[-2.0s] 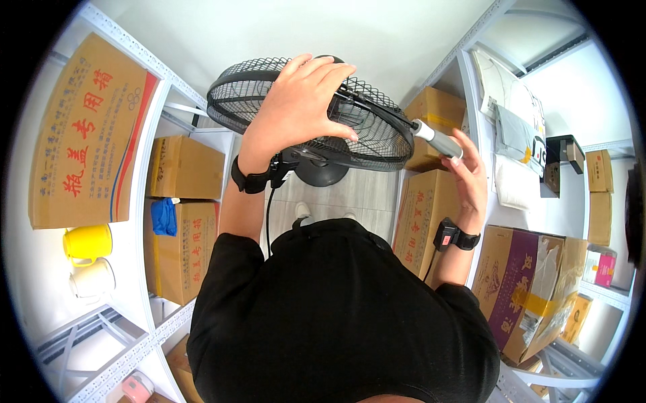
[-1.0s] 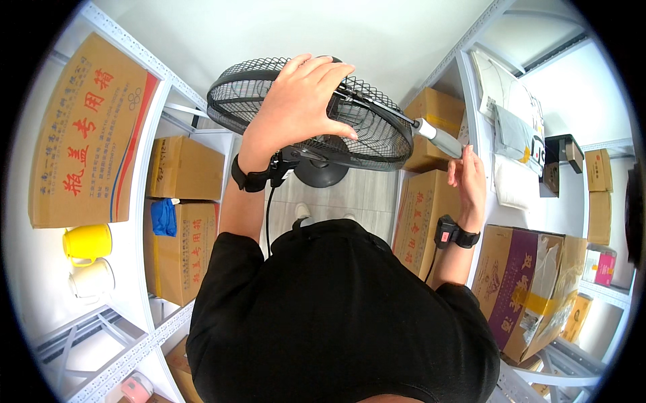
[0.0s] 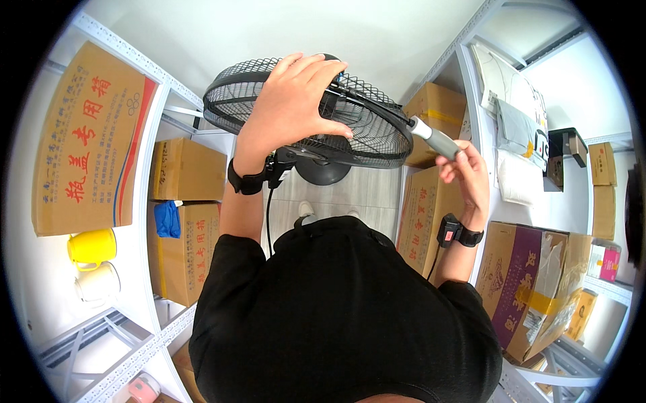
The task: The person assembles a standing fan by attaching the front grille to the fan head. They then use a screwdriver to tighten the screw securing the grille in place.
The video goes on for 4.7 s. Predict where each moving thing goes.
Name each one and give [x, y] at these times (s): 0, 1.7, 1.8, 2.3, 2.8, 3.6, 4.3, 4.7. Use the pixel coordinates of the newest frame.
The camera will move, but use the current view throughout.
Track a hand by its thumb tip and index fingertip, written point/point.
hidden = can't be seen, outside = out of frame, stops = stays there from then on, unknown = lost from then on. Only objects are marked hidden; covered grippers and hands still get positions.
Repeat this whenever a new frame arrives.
right hand: [461, 149]/[447, 147] [458, 143]/[448, 133] [460, 142]/[449, 134] [459, 148]/[450, 139] [456, 142]/[444, 138] [455, 144]/[448, 139] [448, 146]/[444, 133] [454, 142]/[446, 132]

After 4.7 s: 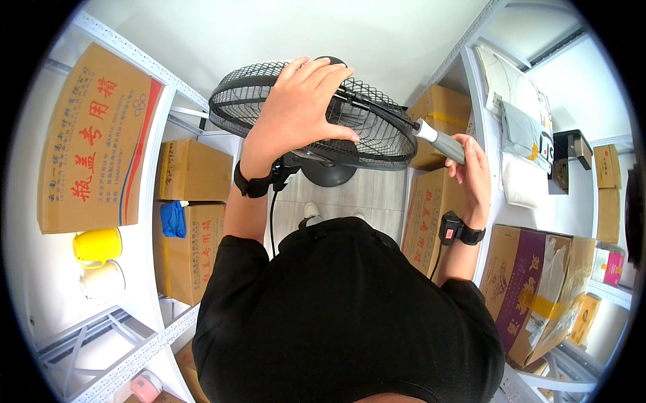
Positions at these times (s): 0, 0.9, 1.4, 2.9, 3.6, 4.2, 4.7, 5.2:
gray and white screwdriver: [426, 131] [426, 129] [425, 130] [431, 128] [440, 136] [456, 141] [473, 168] [471, 168]
left hand: [354, 134]/[352, 69] [356, 133]/[348, 69] [354, 134]/[351, 71] [360, 132]/[353, 73] [363, 138]/[353, 77] [269, 128]/[259, 70] [252, 122]/[249, 74] [242, 121]/[246, 76]
right hand: [459, 145]/[450, 135] [459, 149]/[449, 147] [461, 146]/[453, 140] [467, 143]/[458, 133] [469, 149]/[457, 144] [469, 159]/[471, 144] [495, 173]/[479, 165] [479, 171]/[481, 158]

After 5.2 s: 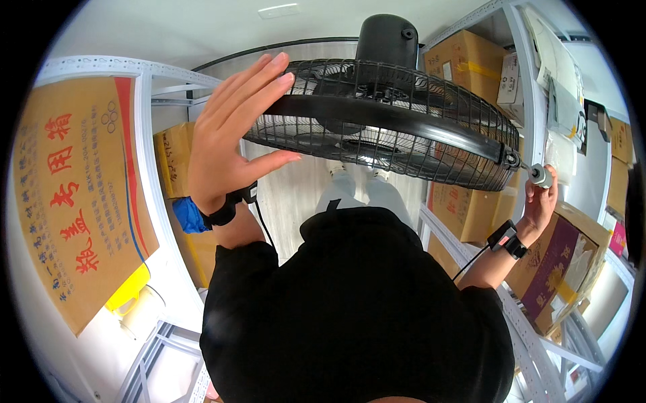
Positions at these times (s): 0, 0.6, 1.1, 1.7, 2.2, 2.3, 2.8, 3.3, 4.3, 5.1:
gray and white screwdriver: [537, 175] [539, 169] [539, 174] [539, 193] [548, 209] [546, 209] [534, 218] [526, 219] [561, 209] [543, 246]
left hand: [296, 150]/[296, 77] [304, 154]/[300, 79] [308, 152]/[302, 78] [259, 120]/[235, 72] [317, 126]/[318, 122] [319, 125]/[319, 120] [311, 116]/[315, 112] [324, 124]/[326, 111] [288, 123]/[289, 119] [237, 163]/[233, 153]
right hand: [546, 187]/[545, 163] [554, 192]/[540, 165] [557, 193]/[543, 168] [551, 191]/[540, 165] [560, 194]/[550, 176] [557, 197]/[547, 187] [544, 217]/[536, 203] [539, 222]/[531, 206] [526, 192]/[519, 182] [527, 175]/[528, 172]

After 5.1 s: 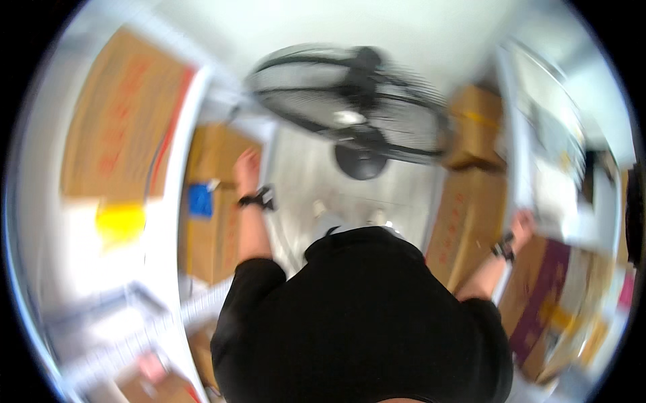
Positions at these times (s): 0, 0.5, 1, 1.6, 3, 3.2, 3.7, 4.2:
gray and white screwdriver: [519, 234] [509, 260] stops
blue cloth: [200, 199] [200, 199] [220, 201] [206, 202] [341, 236] [327, 218] [318, 221] [382, 213]
left hand: [249, 156]/[249, 149] [221, 187]/[221, 183] [229, 209]/[223, 213] [210, 207]/[207, 205] [331, 233]/[339, 196] [322, 193]/[330, 180] [283, 118]/[287, 97] [355, 150]/[382, 104]
right hand: [520, 216]/[521, 214] [536, 230]/[540, 231] [427, 205]/[424, 206] [299, 177]/[303, 175] [350, 224]/[344, 203] [328, 238]/[338, 203] [389, 218]/[403, 191] [402, 176]/[442, 155]

